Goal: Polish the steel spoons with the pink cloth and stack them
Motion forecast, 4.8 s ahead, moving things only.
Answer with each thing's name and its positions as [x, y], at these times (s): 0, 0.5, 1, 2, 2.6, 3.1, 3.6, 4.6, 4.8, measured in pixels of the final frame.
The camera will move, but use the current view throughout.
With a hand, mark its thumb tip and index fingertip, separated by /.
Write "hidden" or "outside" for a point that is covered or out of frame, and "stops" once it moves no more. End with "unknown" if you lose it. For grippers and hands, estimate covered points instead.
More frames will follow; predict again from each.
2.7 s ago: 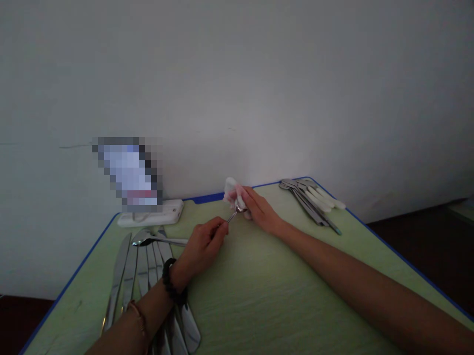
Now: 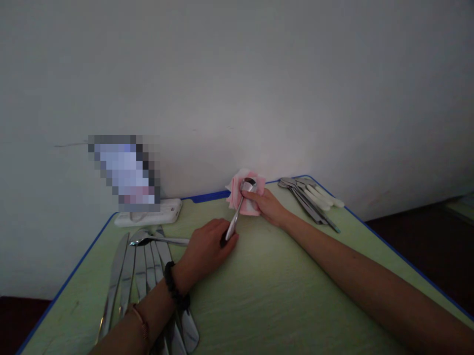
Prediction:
long steel spoon: [238, 210] [237, 210] [237, 211] [238, 204] [237, 204] [228, 199] [232, 202] [234, 207] [234, 207]
pink and white cloth: [245, 192] [244, 193] [243, 193] [248, 191] [242, 201] [239, 196] [238, 195] [238, 203] [238, 202]
left hand: [234, 233]/[231, 238] [234, 234]/[236, 217] [235, 235]/[237, 217] [231, 226]/[234, 222] [229, 226]/[224, 240] [224, 217]/[221, 237] [228, 223]/[223, 241] [233, 226]/[228, 240] [233, 227]/[227, 239]
right hand: [241, 192]/[237, 190] [240, 194]/[237, 195] [240, 195]/[235, 194] [245, 190]/[243, 187] [240, 194]/[236, 194] [259, 177]/[242, 188] [248, 184]/[240, 186] [238, 192]/[233, 194] [239, 192]/[234, 194]

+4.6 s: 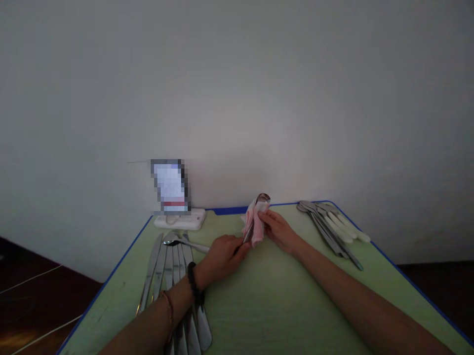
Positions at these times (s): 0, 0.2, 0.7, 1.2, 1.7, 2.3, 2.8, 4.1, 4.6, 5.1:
left hand: [249, 243]/[243, 256] [249, 244]/[243, 255] [249, 244]/[243, 255] [247, 242]/[244, 255] [248, 242]/[243, 256] [249, 247]/[242, 260] [248, 245]/[242, 259] [247, 242]/[242, 255] [248, 243]/[241, 257] [244, 236]/[240, 237]
right hand: [257, 212]/[252, 213] [258, 212]/[252, 213] [264, 206]/[255, 212] [263, 207]/[258, 209] [259, 211]/[255, 210] [261, 212]/[260, 207] [264, 206]/[260, 206] [260, 209]/[253, 214] [264, 203]/[256, 208] [261, 206]/[254, 211]

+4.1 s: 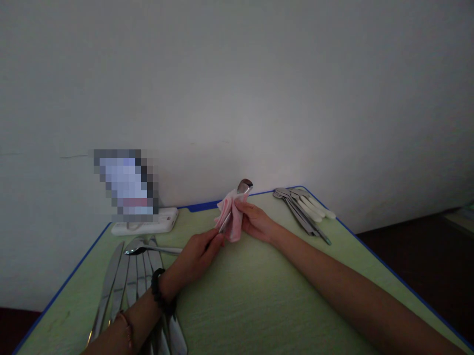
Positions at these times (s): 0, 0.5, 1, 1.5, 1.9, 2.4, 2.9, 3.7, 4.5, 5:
pink and white cloth: [231, 215] [234, 212] [232, 216] [232, 217] [230, 223] [229, 227] [229, 228] [231, 218] stops
left hand: [223, 235]/[219, 249] [224, 236]/[218, 252] [220, 230]/[216, 232] [221, 232]/[220, 232] [223, 234]/[221, 240] [223, 235]/[222, 240] [224, 235]/[220, 243] [223, 245]/[219, 255] [230, 246]/[226, 252] [230, 244]/[225, 250]
right hand: [235, 200]/[228, 205] [239, 193]/[232, 199] [236, 196]/[229, 203] [232, 200]/[228, 208] [229, 212]/[225, 217] [227, 221]/[223, 224] [223, 231]/[223, 227] [233, 199]/[229, 206] [237, 201]/[227, 206] [237, 196]/[225, 205]

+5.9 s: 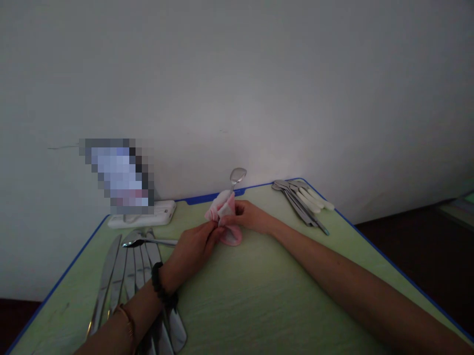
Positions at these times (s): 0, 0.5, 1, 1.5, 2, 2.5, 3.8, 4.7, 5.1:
right hand: [222, 222]/[221, 217] [220, 224]/[221, 218] [220, 220]/[222, 220] [220, 217]/[222, 223] [227, 203]/[222, 209] [228, 202]/[223, 205] [221, 210]/[220, 216] stops

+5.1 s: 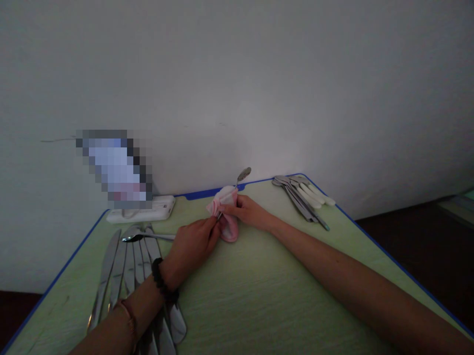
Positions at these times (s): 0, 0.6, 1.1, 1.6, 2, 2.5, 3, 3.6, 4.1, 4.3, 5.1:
left hand: [217, 225]/[217, 229] [219, 226]/[218, 231] [220, 225]/[218, 232] [220, 225]/[218, 231] [219, 226]/[217, 233] [219, 227]/[215, 233] [217, 225]/[214, 232] [219, 230]/[214, 239] [221, 227]/[217, 233] [221, 228]/[219, 236] [224, 228]/[218, 239]
right hand: [218, 208]/[221, 212] [219, 206]/[221, 212] [219, 206]/[221, 212] [219, 207]/[221, 212] [221, 201]/[219, 210] [219, 205]/[221, 213] [215, 208]/[222, 218] [224, 195]/[220, 205] [219, 203]/[222, 215] [225, 194]/[222, 204] [230, 192]/[225, 201]

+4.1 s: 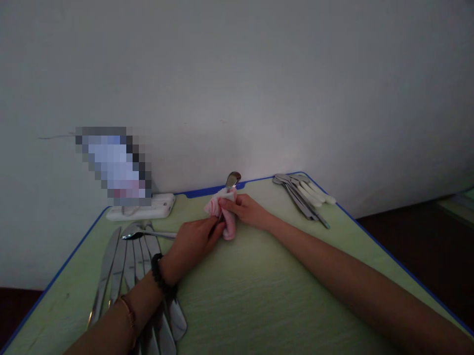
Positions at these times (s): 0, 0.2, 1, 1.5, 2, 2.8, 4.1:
long steel spoon: [224, 206] [226, 207] [225, 206] [222, 209] [220, 208] [224, 208] [200, 217]
pink and white cloth: [223, 210] [226, 207] [227, 205] [228, 202] [226, 203] hidden [228, 208]
left hand: [222, 225]/[218, 231] [222, 226]/[219, 234] [224, 225]/[218, 237] [222, 225]/[217, 235] [221, 221]/[218, 229] [221, 223]/[222, 230] [209, 209]/[209, 219]
right hand: [220, 201]/[223, 213] [225, 192]/[222, 202] [230, 190]/[225, 199] [227, 192]/[225, 194] [228, 192]/[226, 194] unknown

